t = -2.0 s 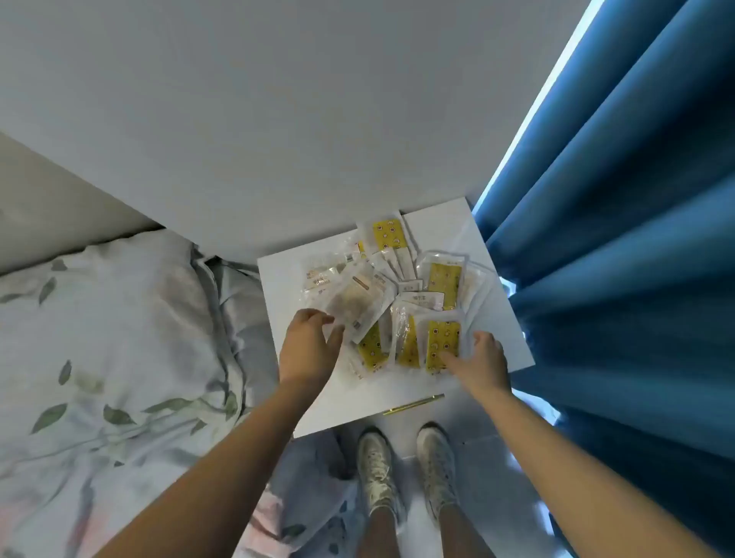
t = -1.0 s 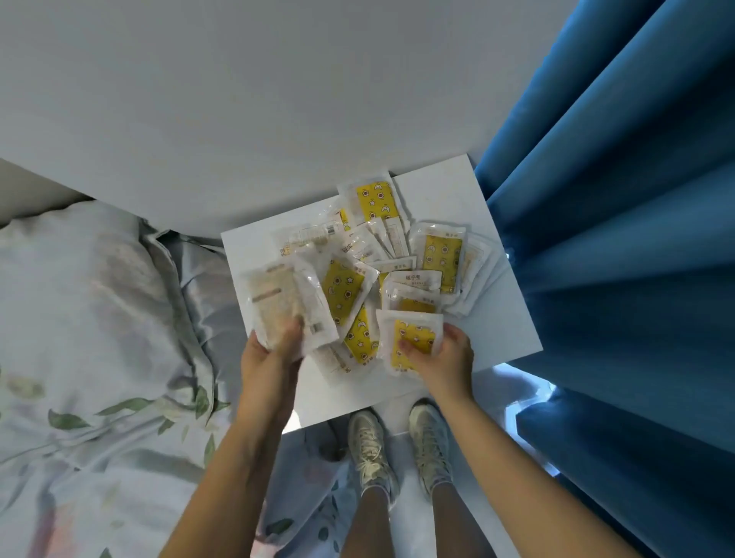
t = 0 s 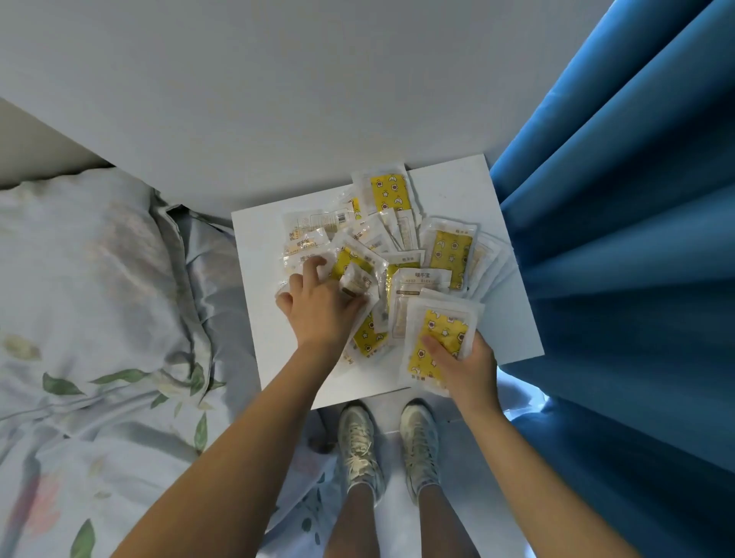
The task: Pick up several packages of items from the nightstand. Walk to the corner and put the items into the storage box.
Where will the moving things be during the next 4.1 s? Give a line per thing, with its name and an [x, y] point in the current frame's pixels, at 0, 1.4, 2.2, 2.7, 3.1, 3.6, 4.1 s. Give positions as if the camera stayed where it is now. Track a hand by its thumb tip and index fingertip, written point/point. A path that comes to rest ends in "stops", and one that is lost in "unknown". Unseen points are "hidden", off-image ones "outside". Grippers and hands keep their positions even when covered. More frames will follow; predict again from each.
bunch of white-labelled warmer packets: [342, 295] [279, 456] hidden hidden hidden hidden hidden
bunch of yellow patterned warmer packets: [440, 342] [444, 394] hidden hidden hidden hidden hidden
left hand: [365, 290]/[338, 279] [283, 417]/[292, 401] unknown
right hand: [422, 335]/[436, 327] [422, 372]/[430, 336] unknown

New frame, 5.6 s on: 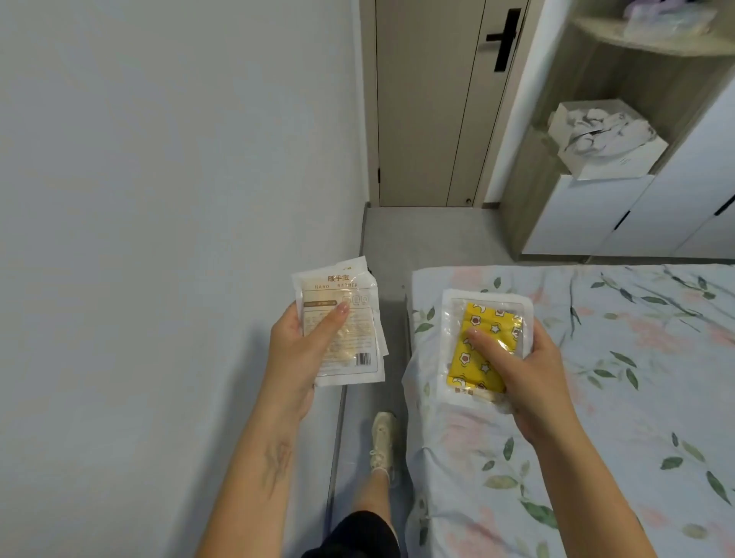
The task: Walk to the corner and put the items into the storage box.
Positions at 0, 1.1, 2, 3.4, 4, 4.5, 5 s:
bunch of white-labelled warmer packets: [339, 323] [349, 100] [442, 28] outside hidden hidden hidden
bunch of yellow patterned warmer packets: [486, 349] [428, 107] [480, 39] outside outside [669, 2] [657, 16]
left hand: [346, 299]/[341, 289] [353, 91]/[350, 86] [448, 22]/[448, 18] outside outside outside [656, 3]/[659, 1]
right hand: [467, 323]/[485, 306] [422, 96]/[431, 89] [477, 28]/[485, 25] outside outside [663, 5]/outside [653, 17]/[656, 16]

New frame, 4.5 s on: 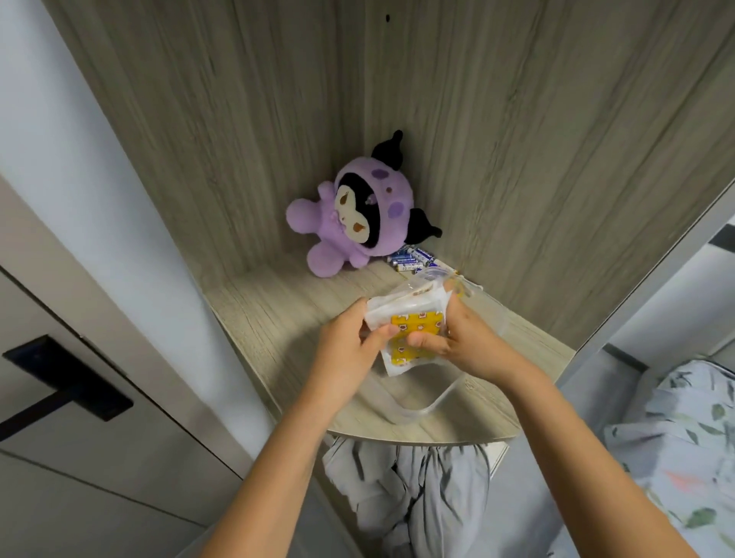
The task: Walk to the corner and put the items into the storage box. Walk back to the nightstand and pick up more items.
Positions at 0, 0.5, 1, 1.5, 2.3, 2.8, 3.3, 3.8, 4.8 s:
bunch of yellow patterned warmer packets: [411, 331] [399, 348] [451, 303] [451, 314] [449, 311] [443, 317] [448, 317] [448, 317] hidden
left hand: [393, 326]/[395, 310] [383, 334]/[384, 321] [367, 338]/[368, 305] [364, 339]/[370, 307] [373, 338]/[376, 309] [375, 328]/[381, 313] [436, 333]/[441, 340] outside unknown
right hand: [403, 341]/[405, 302] [396, 362]/[392, 336] [447, 315]/[467, 288] [437, 317]/[451, 296] [444, 319]/[470, 282] [431, 317]/[460, 256] [541, 334]/[540, 325] outside unknown

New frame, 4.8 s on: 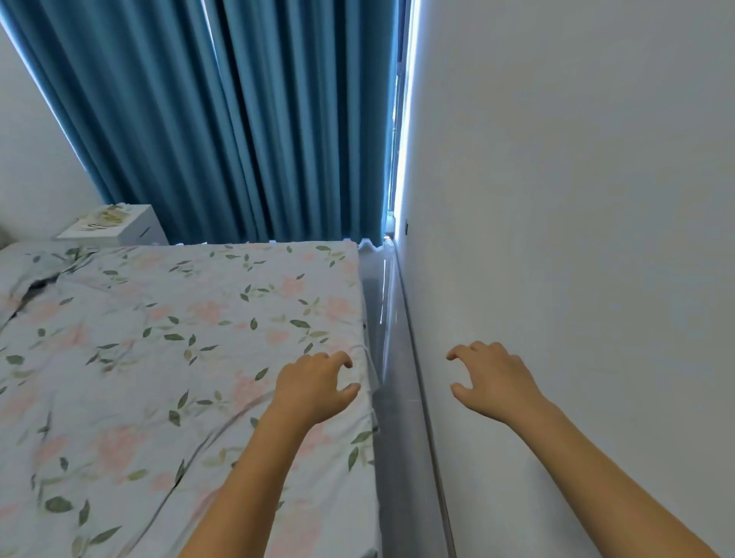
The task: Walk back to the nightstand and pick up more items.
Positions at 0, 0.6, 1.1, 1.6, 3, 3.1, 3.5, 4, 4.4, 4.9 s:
left hand: [360, 380]/[351, 359] [394, 302]/[384, 295] [365, 215]/[358, 213] [358, 181]/[353, 181] [313, 128]/[310, 132] [302, 131]/[298, 134] [261, 131]/[255, 134] [190, 143]/[185, 147] [135, 149]/[131, 154] [98, 162]/[97, 167]
right hand: [449, 377]/[443, 349] [458, 308]/[452, 296] [399, 212]/[398, 211] [387, 176]/[387, 176] [332, 125]/[329, 125] [319, 125]/[315, 125] [271, 126]/[266, 126] [200, 138]/[196, 141] [148, 141]/[144, 144] [111, 163]/[109, 166]

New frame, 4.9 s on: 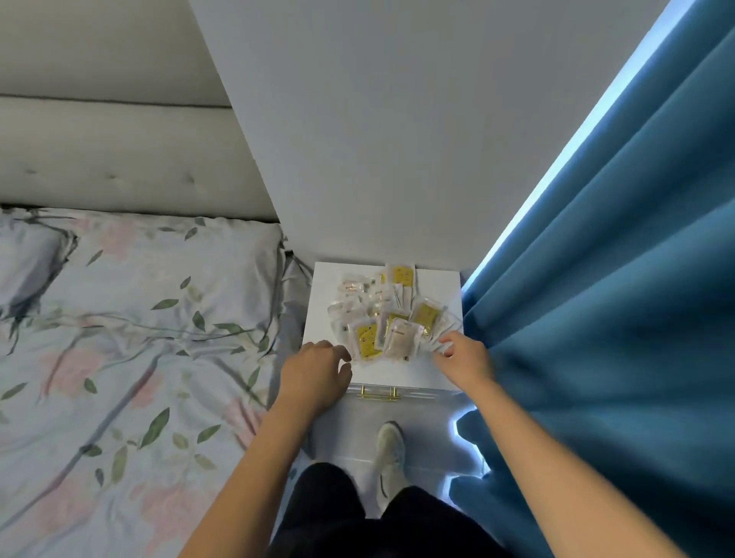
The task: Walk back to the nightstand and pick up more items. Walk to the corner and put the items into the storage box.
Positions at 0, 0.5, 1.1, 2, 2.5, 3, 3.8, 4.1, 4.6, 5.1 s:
bunch of white-labelled warmer packets: [401, 339] [401, 339] [396, 335] [362, 334] [362, 325] [362, 323] [366, 324] [366, 309] [319, 311] outside
bunch of dark yellow warmer packets: [425, 316] [425, 316] [425, 316] [425, 316] [426, 316] [446, 314] [428, 324] [434, 318] [397, 305] [270, 420]
left hand: [348, 357]/[351, 350] [348, 330]/[348, 327] [364, 336]/[357, 323] [365, 328]/[361, 312] [364, 317]/[369, 323] [363, 315]/[367, 319] [367, 315]/[371, 319] [368, 300]/[371, 303] [326, 309]/[324, 301] [126, 553]/[101, 534]
right hand: [437, 351]/[436, 341] [405, 340]/[412, 342] [393, 332]/[401, 327] [385, 322]/[394, 316] [418, 309]/[443, 312] [448, 305]/[449, 310] [420, 316]/[427, 317] [427, 306]/[432, 298] [388, 288]/[386, 275] [237, 422]/[237, 409]

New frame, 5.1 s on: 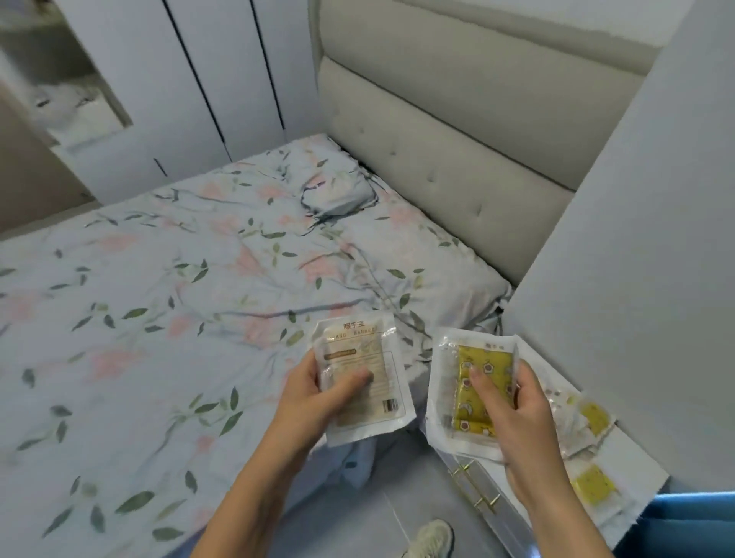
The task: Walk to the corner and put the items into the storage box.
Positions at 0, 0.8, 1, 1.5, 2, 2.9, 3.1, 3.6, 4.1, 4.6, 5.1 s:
bunch of white-labelled warmer packets: [362, 379] hidden hidden hidden hidden outside outside outside outside outside outside
bunch of dark yellow warmer packets: [479, 391] hidden hidden hidden hidden outside outside outside outside outside outside

